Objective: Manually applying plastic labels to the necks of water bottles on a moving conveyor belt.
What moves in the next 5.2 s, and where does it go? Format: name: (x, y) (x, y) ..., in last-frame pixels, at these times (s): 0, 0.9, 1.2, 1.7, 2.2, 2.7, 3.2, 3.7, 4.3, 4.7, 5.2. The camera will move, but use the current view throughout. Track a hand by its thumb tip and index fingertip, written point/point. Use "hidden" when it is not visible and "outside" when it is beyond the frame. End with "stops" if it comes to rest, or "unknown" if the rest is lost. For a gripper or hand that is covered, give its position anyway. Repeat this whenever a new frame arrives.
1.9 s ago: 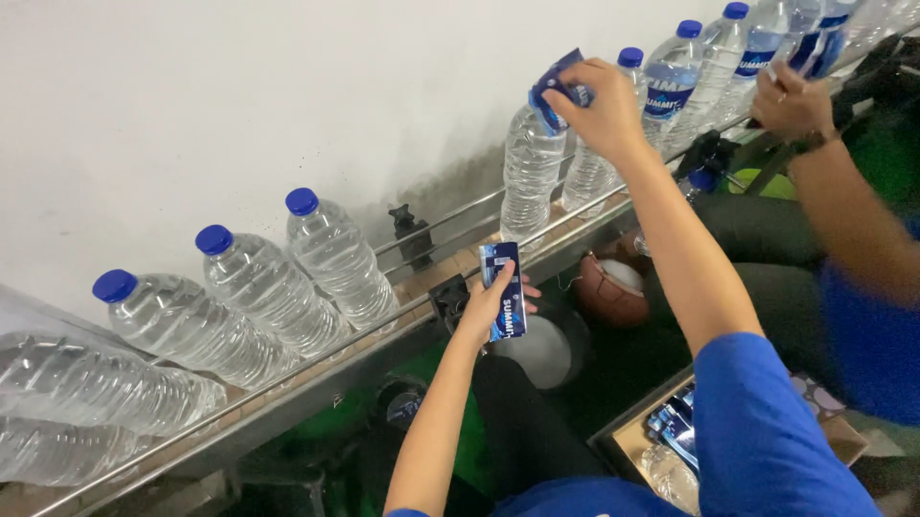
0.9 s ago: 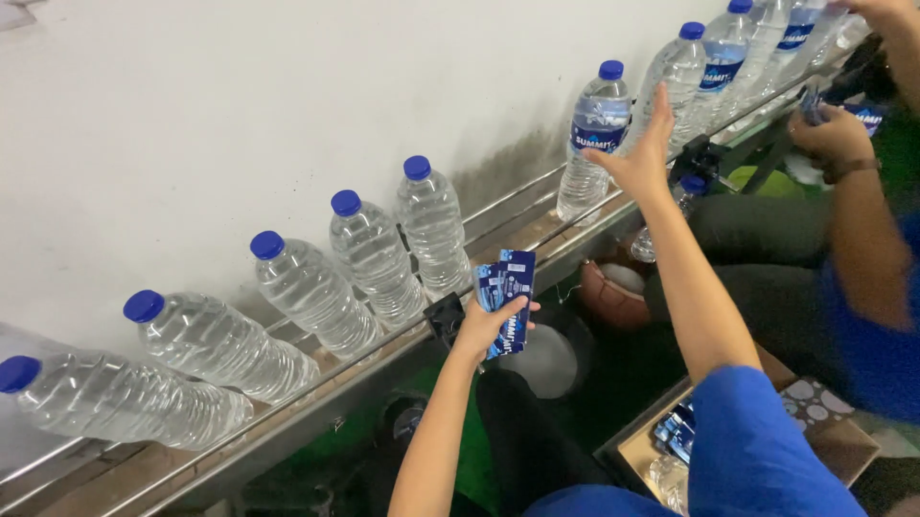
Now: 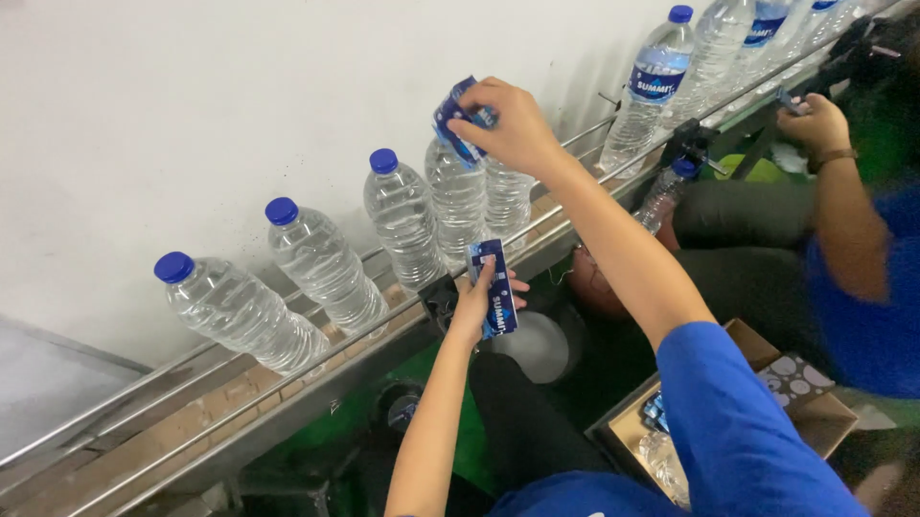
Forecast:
stack of blue labels: (493, 289) (497, 297) (494, 287) (496, 290) (495, 288) (496, 296) (495, 438) (463, 475) stops
blue Summit sleeve label: (463, 121) (550, 93) (550, 93) (550, 93) (550, 93) (550, 93) (550, 93) hidden hidden hidden hidden
blue Summit sleeve label: hidden (498, 261) (481, 128) (491, 127) (535, 127) (584, 121) (623, 103) (623, 103) hidden hidden hidden
blue Summit sleeve label: hidden hidden hidden hidden hidden hidden hidden (451, 445) (329, 214) (349, 203) (422, 215)
left hand: (490, 257)/(516, 275) (500, 263)/(507, 271) (488, 253)/(516, 278) (490, 258)/(519, 279) (493, 256)/(519, 279) (516, 275)/(519, 295) (509, 430)/(510, 432) (461, 443)/(470, 448) (467, 448)/(489, 464) (464, 449)/(484, 465) (478, 464)/(485, 460)
right hand: (452, 123)/(457, 113) (510, 277)/(519, 261) (474, 162)/(485, 137) (480, 142)/(515, 79) (514, 154)/(567, 85) (554, 148)/(606, 81) (581, 195)/(620, 157) (464, 461)/(472, 445) (343, 221)/(330, 202) (350, 222)/(369, 135) (420, 238)/(436, 140)

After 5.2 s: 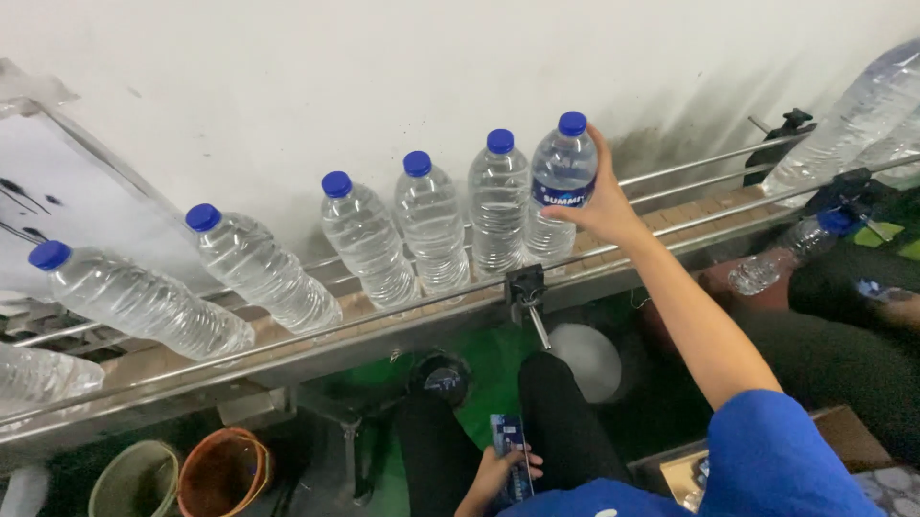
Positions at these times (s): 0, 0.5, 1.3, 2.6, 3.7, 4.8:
stack of blue labels: (510, 458) (511, 438) (519, 435) (499, 440) (519, 440) (502, 447)
blue Summit sleeve label: (562, 191) (623, 172) (716, 152) (716, 152) (716, 152) hidden
blue Summit sleeve label: hidden hidden (588, 249) (729, 118) (729, 118) hidden
blue Summit sleeve label: hidden hidden hidden (509, 397) (663, 163) (737, 151)
left hand: (523, 447)/(530, 446) (526, 433)/(524, 426) (519, 406)/(545, 438) (489, 406)/(502, 411) (536, 436)/(546, 432) (510, 422)/(529, 439)
right hand: (543, 215)/(587, 122) (606, 193)/(663, 109) (588, 278)/(590, 267) (527, 406)/(521, 393) (635, 178)/(716, 108) (531, 193)/(542, 176)

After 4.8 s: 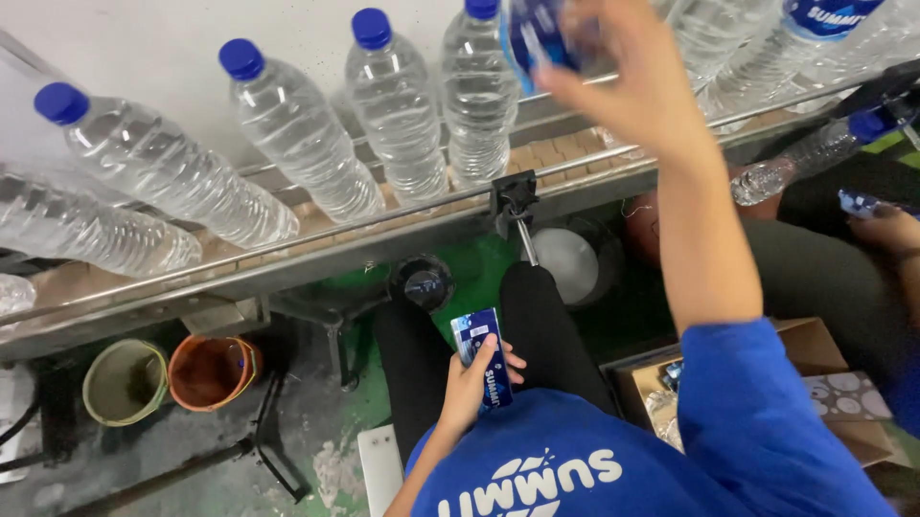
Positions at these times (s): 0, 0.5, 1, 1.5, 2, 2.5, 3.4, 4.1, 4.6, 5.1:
stack of blue labels: (483, 359) (472, 361) (476, 365) (486, 346) (489, 359) (463, 368) (482, 361) (496, 357) (472, 367) (477, 370)
blue Summit sleeve label: (540, 39) (580, 34) (629, 76) (820, 22) (820, 22) (820, 22) (820, 22) hidden hidden hidden
blue Summit sleeve label: hidden hidden hidden hidden (546, 279) (692, 172) outside stops
blue Summit sleeve label: hidden hidden hidden hidden hidden hidden hidden (720, 18) outside outside
left hand: (492, 336)/(510, 350) (492, 345)/(500, 352) (494, 358)/(504, 348) (504, 341)/(504, 336) (494, 334)/(516, 350) (479, 347)/(491, 357) (501, 351)/(503, 352) (503, 339)/(524, 354) (488, 344)/(500, 356) (497, 353)/(505, 359)
right hand: (536, 73)/(552, 49) (553, 37)/outside (596, 82)/outside (589, 211)/(621, 152) (538, 299)/(535, 290) unknown

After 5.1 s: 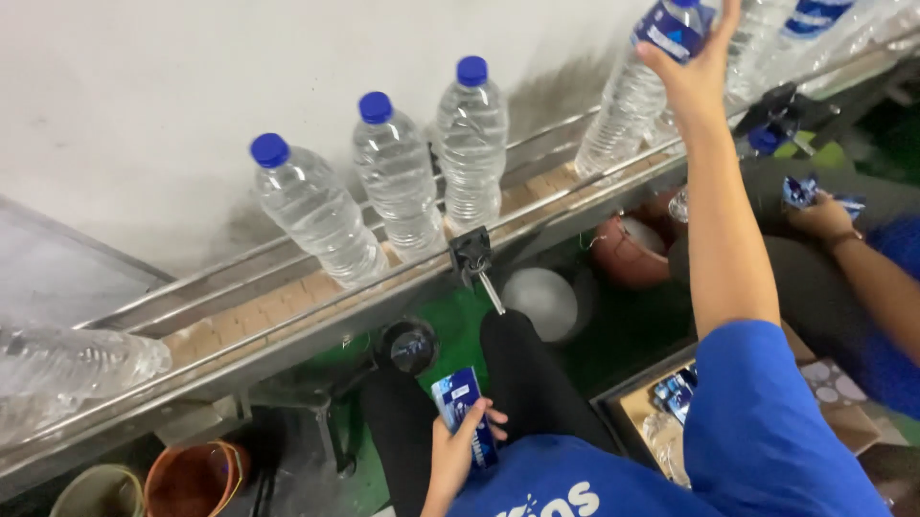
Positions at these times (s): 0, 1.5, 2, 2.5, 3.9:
stack of blue labels: (466, 416) (473, 401) (451, 408) (470, 395) (466, 402)
blue Summit sleeve label: (673, 30) (751, 40) hidden hidden hidden
blue Summit sleeve label: hidden (614, 66) (617, 42) (653, 47) (781, 22)
left hand: (482, 395)/(492, 400) (494, 385)/(495, 414) (470, 392)/(477, 415) (484, 387)/(490, 382) (477, 385)/(490, 397)
right hand: (635, 46)/outside (593, 95)/(602, 63) (596, 42)/outside (615, 72)/(692, 7) (469, 74)/(482, 14)

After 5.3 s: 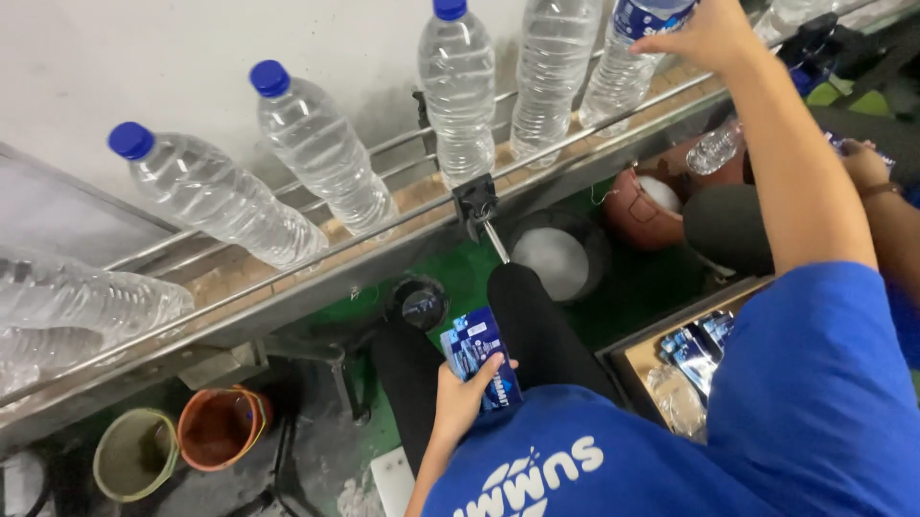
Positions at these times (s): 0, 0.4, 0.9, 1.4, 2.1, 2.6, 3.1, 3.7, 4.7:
blue Summit sleeve label: hidden hidden (506, 248) outside outside hidden hidden hidden hidden
blue Summit sleeve label: hidden hidden hidden hidden (456, 316) outside outside outside outside
left hand: (499, 355)/(504, 356) (490, 340)/(499, 346) (491, 335)/(511, 345) (503, 356)/(508, 346) (455, 331)/(468, 332) (494, 342)/(513, 352) (488, 346)/(501, 352) (486, 358)/(499, 356) (482, 339)/(502, 344)

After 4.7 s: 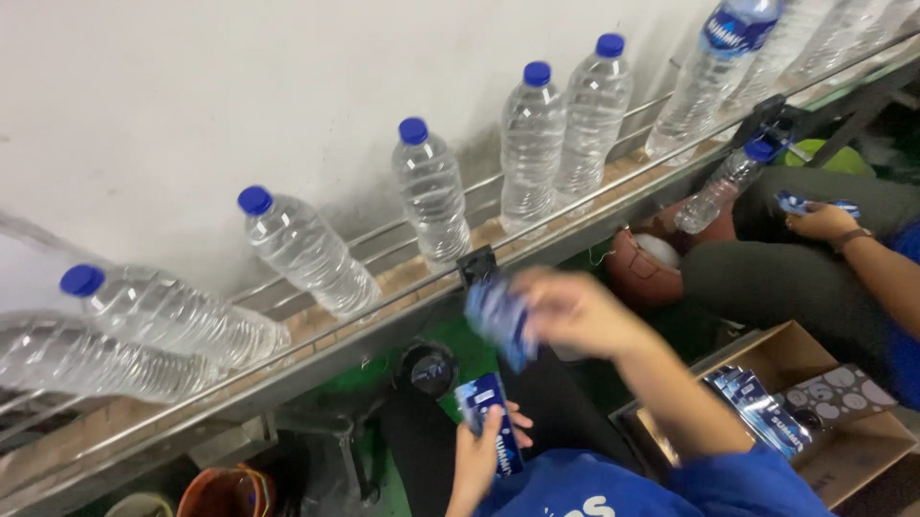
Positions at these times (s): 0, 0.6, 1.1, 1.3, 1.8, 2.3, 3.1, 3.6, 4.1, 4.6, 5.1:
stack of blue labels: (490, 422) (493, 428) (500, 418) (486, 416) (482, 427) (468, 422) (502, 425) (504, 417) (481, 410) (415, 425) (363, 437)
blue Summit sleeve label: (502, 319) (634, 34) (657, 35) (657, 35) (657, 35) (657, 35) (657, 35) (657, 35) hidden hidden hidden
blue Summit sleeve label: hidden hidden hidden hidden (542, 136) (543, 85) (632, 80) (705, 53) stops
blue Summit sleeve label: hidden hidden hidden hidden hidden hidden hidden hidden (478, 370) (601, 52) (652, 76)
left hand: (496, 407)/(517, 411) (514, 415)/(520, 422) (520, 407)/(518, 409) (494, 396)/(496, 393) (489, 404)/(506, 416) (487, 408)/(492, 415) (518, 420)/(519, 411) (525, 413)/(524, 413) (465, 384)/(464, 380) unknown
right hand: (531, 324)/(530, 316) (610, 43)/(632, 8) (579, 254)/(586, 217) (509, 405)/(505, 373) (537, 183)/(540, 168) (533, 114)/(583, 40) (606, 109)/(674, 27) (649, 107)/(755, 31) (497, 384)/(492, 374) (586, 63)/(610, 12) (628, 87)/(675, 55)

